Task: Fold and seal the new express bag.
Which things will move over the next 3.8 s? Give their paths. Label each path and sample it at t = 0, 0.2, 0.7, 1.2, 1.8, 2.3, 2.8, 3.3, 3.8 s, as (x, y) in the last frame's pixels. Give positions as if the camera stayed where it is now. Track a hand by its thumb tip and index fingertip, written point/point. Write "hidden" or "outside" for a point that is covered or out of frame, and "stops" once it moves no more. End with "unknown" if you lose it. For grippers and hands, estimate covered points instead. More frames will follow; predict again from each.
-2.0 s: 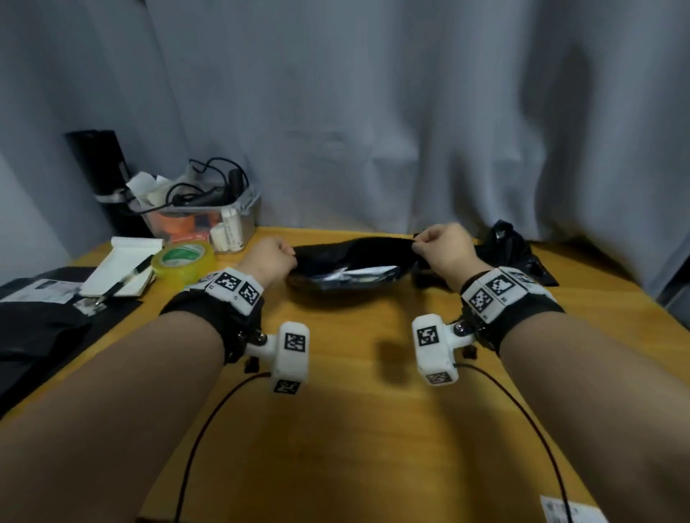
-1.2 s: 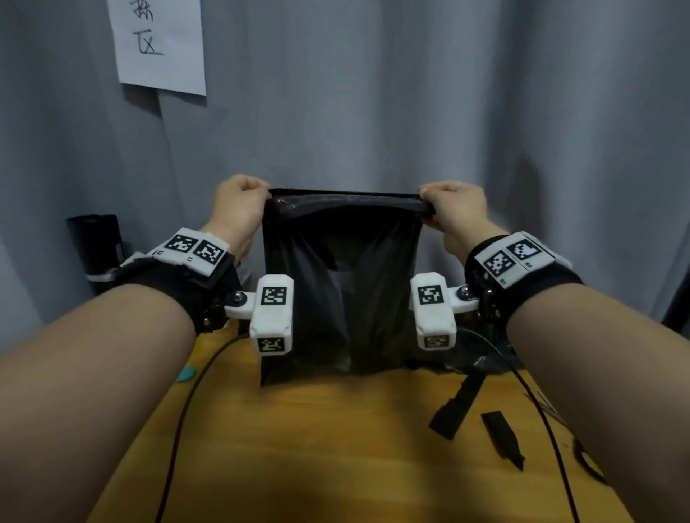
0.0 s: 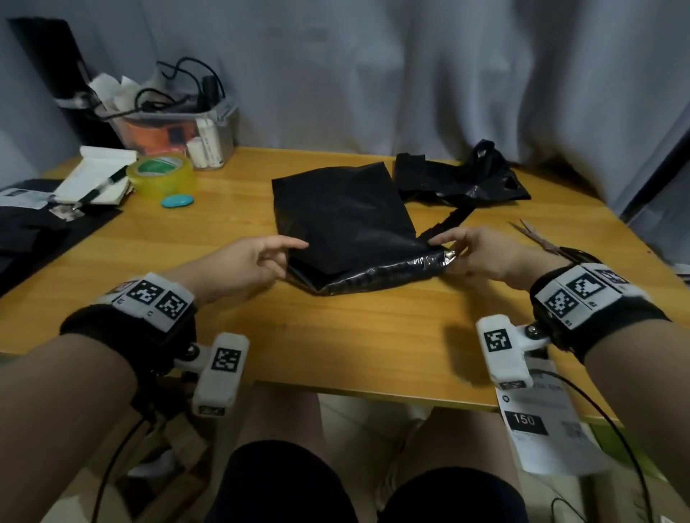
black express bag: (347, 229) (350, 228) (348, 219) (344, 203) (341, 226) (350, 231) (348, 231) (343, 230) (340, 240)
left hand: (277, 273)/(308, 244) (290, 262)/(314, 245) (302, 251)/(307, 248) (304, 219)/(302, 201) (271, 222)/(269, 237) (328, 231)/(316, 199) (325, 248)/(296, 265) (355, 285)/(353, 259) (342, 282)/(326, 271)
right hand: (447, 271)/(429, 245) (439, 255)/(431, 241) (443, 214)/(437, 210) (442, 192)/(438, 197) (411, 239)/(417, 252) (397, 236)/(414, 197) (405, 239)/(423, 252) (359, 285)/(362, 258) (389, 275)/(400, 247)

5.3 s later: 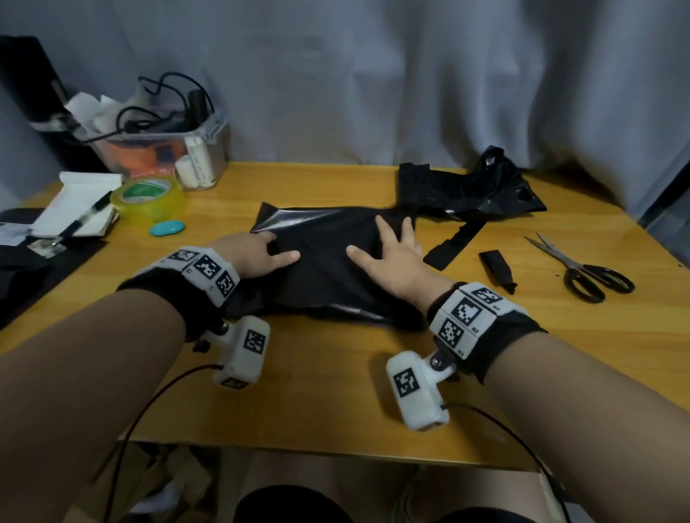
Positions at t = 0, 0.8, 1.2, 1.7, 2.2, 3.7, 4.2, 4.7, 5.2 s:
black express bag: (329, 264) (336, 250) (352, 250) (337, 271) (323, 294) (375, 313) (385, 314) (412, 308) (391, 331)
left hand: (300, 255)/(273, 236) (359, 270)/(340, 233) (398, 263)/(385, 233) (370, 285)/(347, 251) (317, 279)/(291, 249) (309, 202)/(309, 204) (333, 294)/(305, 304) (322, 319)/(290, 342) (271, 348)/(262, 346)
right hand: (347, 247)/(378, 217) (350, 260)/(357, 233) (400, 252)/(405, 191) (411, 253)/(424, 255) (417, 277)/(426, 273) (430, 225)/(439, 231) (446, 212)/(449, 215) (515, 215)/(514, 220) (488, 212)/(494, 221)

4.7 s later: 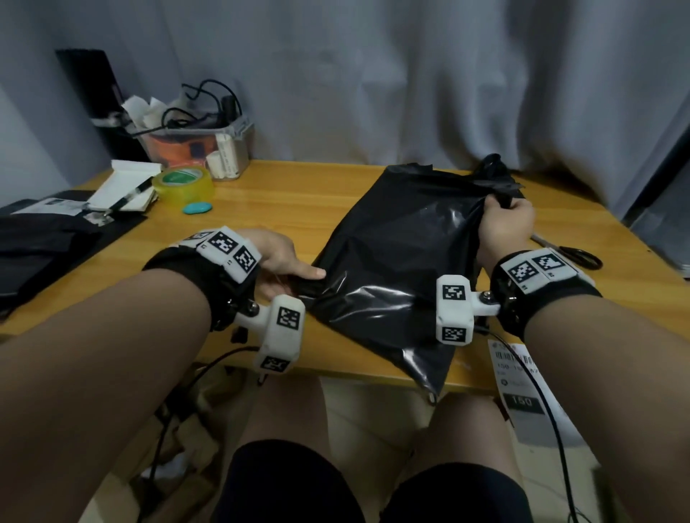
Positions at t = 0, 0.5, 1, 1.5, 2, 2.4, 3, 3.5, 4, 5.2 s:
black express bag: (401, 270) (382, 285) (380, 295) (372, 300) (360, 291) (359, 286) (360, 283) (363, 294) (360, 301) (366, 294)
clear adhesive backing strip: hidden hidden hidden hidden hidden hidden (365, 183) (442, 183) hidden hidden
left hand: (324, 274)/(296, 293) (281, 296)/(273, 293) (350, 197)/(328, 219) (321, 210)/(319, 211) (325, 176)/(325, 177) (342, 175)/(344, 173) (320, 168)/(324, 168) (301, 191)/(302, 193) (301, 201)/(305, 204) (303, 191)/(303, 188)
right hand: (491, 193)/(491, 199) (466, 189)/(470, 195) (431, 196)/(428, 198) (428, 214)/(439, 206) (362, 168)/(362, 163) (338, 171)/(345, 172) (394, 167)/(389, 170) (490, 172)/(481, 170) (503, 226)/(508, 225) (424, 212)/(429, 208)

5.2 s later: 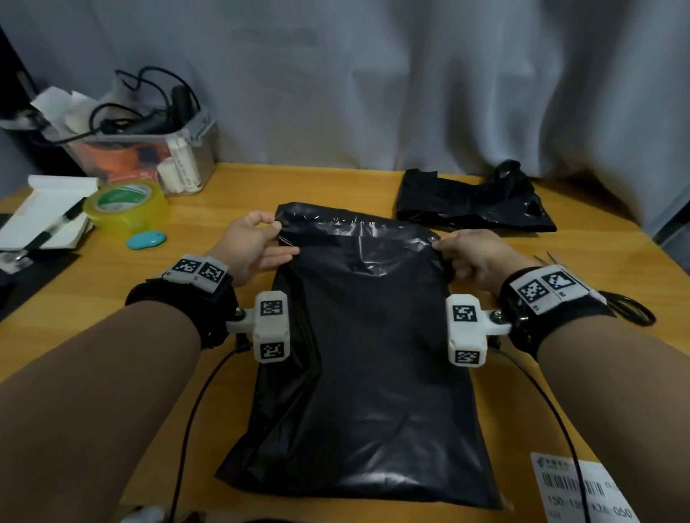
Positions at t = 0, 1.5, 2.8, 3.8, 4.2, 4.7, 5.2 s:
black express bag: (364, 356) (364, 371) (374, 373) (343, 327) (317, 296) (336, 266) (337, 254)
left hand: (281, 222)/(280, 218) (295, 264)/(297, 249) (381, 290)/(366, 266) (335, 336)/(367, 267) (396, 312)/(352, 274) (317, 319)/(358, 249) (362, 292)/(351, 263)
right hand: (434, 246)/(441, 244) (442, 266)/(431, 256) (367, 250)/(372, 270) (412, 310)/(420, 285) (403, 327)/(421, 349) (379, 308)/(373, 290) (369, 294)/(377, 265)

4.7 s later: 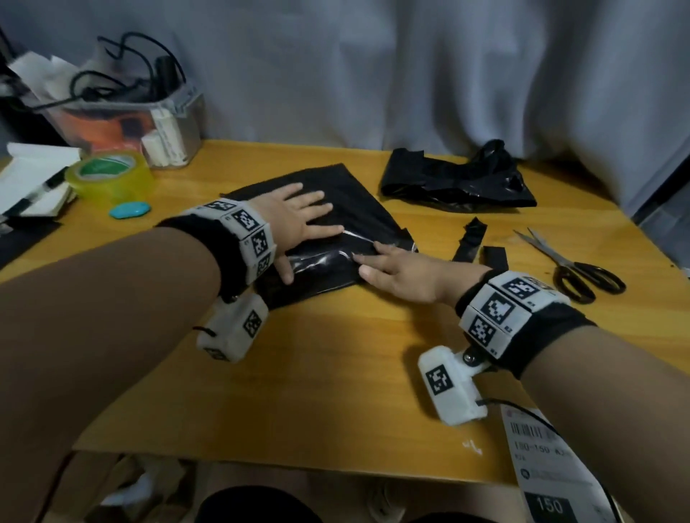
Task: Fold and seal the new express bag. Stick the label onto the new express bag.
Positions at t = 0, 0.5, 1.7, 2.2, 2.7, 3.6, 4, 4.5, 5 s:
black express bag: (318, 232) (321, 221) (341, 221) stops
white shipping label: (550, 474) (550, 474) (550, 474) (550, 474) (550, 474) (547, 464) (569, 456) (589, 373) (427, 271)
left hand: (300, 285)/(342, 219) (345, 260)/(335, 235) (334, 276)/(333, 253) (314, 257)/(292, 235) (305, 249)/(272, 263) (495, 492)/(529, 440) (540, 471)/(541, 461) (545, 378)/(550, 364) (391, 283)/(404, 276)
right hand: (360, 273)/(355, 258) (351, 263)/(361, 236) (348, 280)/(359, 253) (370, 252)/(387, 239) (406, 252)/(411, 238) (590, 431)/(572, 420) (591, 403)/(570, 399) (611, 369)/(595, 375) (457, 268)/(456, 258)

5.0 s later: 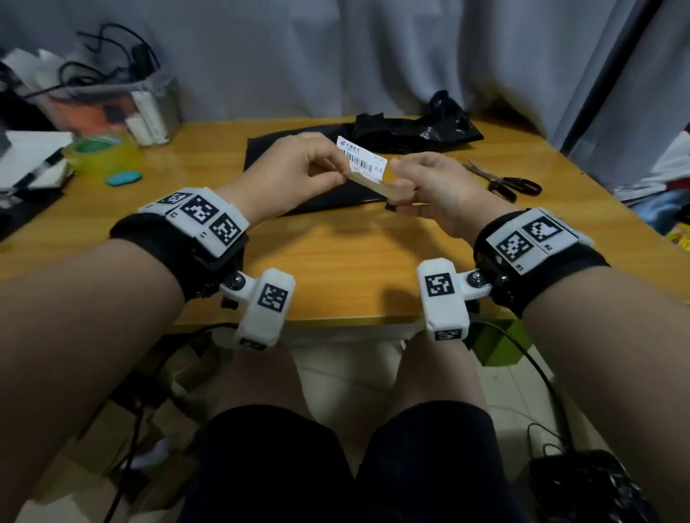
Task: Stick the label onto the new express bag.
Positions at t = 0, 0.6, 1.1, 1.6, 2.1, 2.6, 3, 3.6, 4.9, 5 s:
white shipping label: (369, 169) (312, 142) (306, 147) (315, 184) (314, 183) (314, 190) (312, 181) (312, 186) stops
left hand: (341, 177)/(350, 171) (291, 124)/(303, 108) (272, 143)/(269, 148) (289, 177)/(279, 180) (288, 176)/(276, 177) (289, 182)/(276, 185) (288, 183)/(277, 185) (289, 185)/(278, 186) (295, 195)/(274, 183) (301, 184)/(280, 161)
right hand: (389, 160)/(393, 162) (329, 120)/(332, 120) (326, 136)/(336, 140) (331, 175)/(347, 180) (333, 174)/(348, 180) (331, 181)/(347, 186) (286, 184)/(295, 168) (289, 196)/(309, 184) (331, 210)/(320, 196) (329, 210)/(320, 196)

